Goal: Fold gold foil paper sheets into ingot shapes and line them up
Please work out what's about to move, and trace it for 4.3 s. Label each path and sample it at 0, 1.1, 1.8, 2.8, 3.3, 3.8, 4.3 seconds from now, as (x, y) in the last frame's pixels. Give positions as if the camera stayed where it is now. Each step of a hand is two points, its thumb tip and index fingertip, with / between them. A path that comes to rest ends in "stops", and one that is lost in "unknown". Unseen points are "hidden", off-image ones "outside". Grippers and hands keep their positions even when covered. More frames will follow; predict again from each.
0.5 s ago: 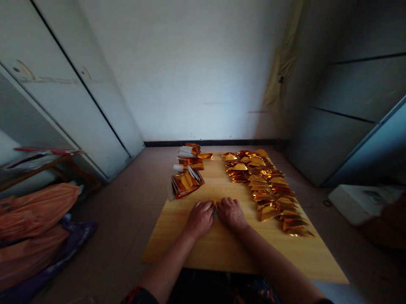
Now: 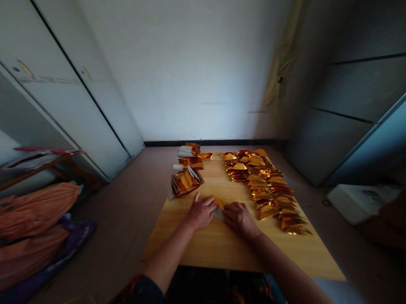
right hand: (224, 218)/(221, 213) (224, 216)/(222, 212) (225, 212)/(223, 214) (223, 209)/(224, 210) (229, 210)/(224, 207) (227, 208)/(221, 209) (224, 210)/(219, 211)

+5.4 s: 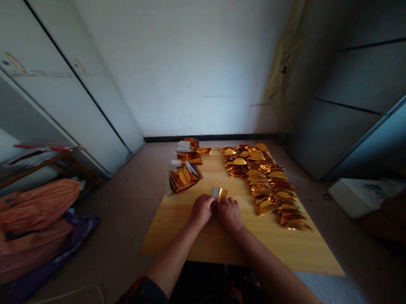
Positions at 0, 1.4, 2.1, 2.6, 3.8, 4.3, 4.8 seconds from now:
left hand: (211, 203)/(216, 204) (214, 206)/(216, 206) (209, 205)/(213, 204) (208, 209)/(216, 203) (208, 211)/(217, 204) (214, 208)/(216, 207) (210, 199)/(212, 199)
right hand: (217, 206)/(217, 207) (220, 208)/(219, 205) (220, 199)/(220, 202) (217, 199)/(219, 202) (219, 201)/(221, 202) (224, 199)/(220, 199) (218, 211)/(216, 212)

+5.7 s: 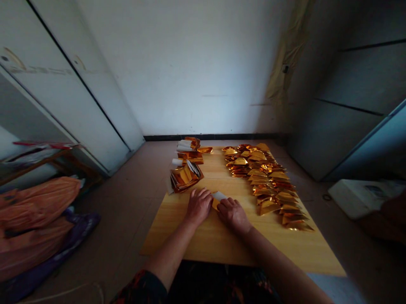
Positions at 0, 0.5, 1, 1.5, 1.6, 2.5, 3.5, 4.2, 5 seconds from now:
right hand: (218, 210)/(220, 211) (219, 209)/(219, 212) (219, 209)/(220, 212) (220, 206)/(221, 208) (221, 203)/(222, 206) (222, 202)/(223, 203) (222, 200)/(223, 200) (229, 202)/(223, 198) (220, 212)/(216, 208)

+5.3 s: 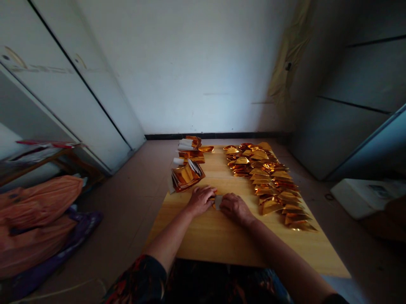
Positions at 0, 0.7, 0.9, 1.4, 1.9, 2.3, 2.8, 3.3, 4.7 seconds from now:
left hand: (213, 201)/(218, 193) (214, 205)/(217, 190) (214, 205)/(217, 192) (216, 208)/(219, 194) (216, 207)/(219, 195) (216, 208)/(219, 193) (217, 209)/(218, 195) (210, 203)/(218, 194) (217, 208)/(220, 205)

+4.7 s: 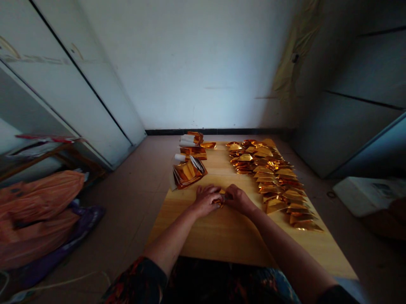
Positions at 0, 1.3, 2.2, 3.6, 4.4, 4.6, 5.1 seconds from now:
left hand: (220, 205)/(222, 202) (216, 201)/(224, 194) (218, 194)/(222, 191) (217, 192)/(223, 191) (217, 194)/(221, 196) (217, 195)/(221, 198) (220, 200)/(224, 203)
right hand: (227, 199)/(227, 200) (232, 203)/(231, 204) (232, 200)/(230, 199) (234, 191)/(235, 194) stops

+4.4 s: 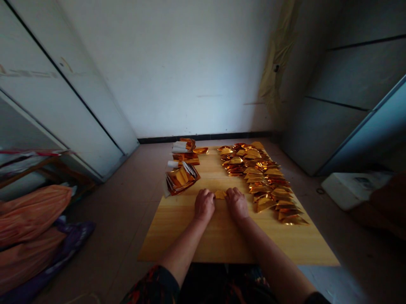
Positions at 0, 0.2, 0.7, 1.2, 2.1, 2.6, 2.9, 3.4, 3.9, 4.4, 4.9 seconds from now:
left hand: (210, 197)/(215, 199) (210, 199)/(214, 202) (214, 203)/(218, 206) (212, 200)/(213, 200) (215, 197)/(217, 194) (214, 197)/(217, 194) (214, 198)/(217, 194) (213, 198)/(218, 193) (214, 198)/(221, 195) (215, 198)/(222, 198) (216, 198)/(225, 197)

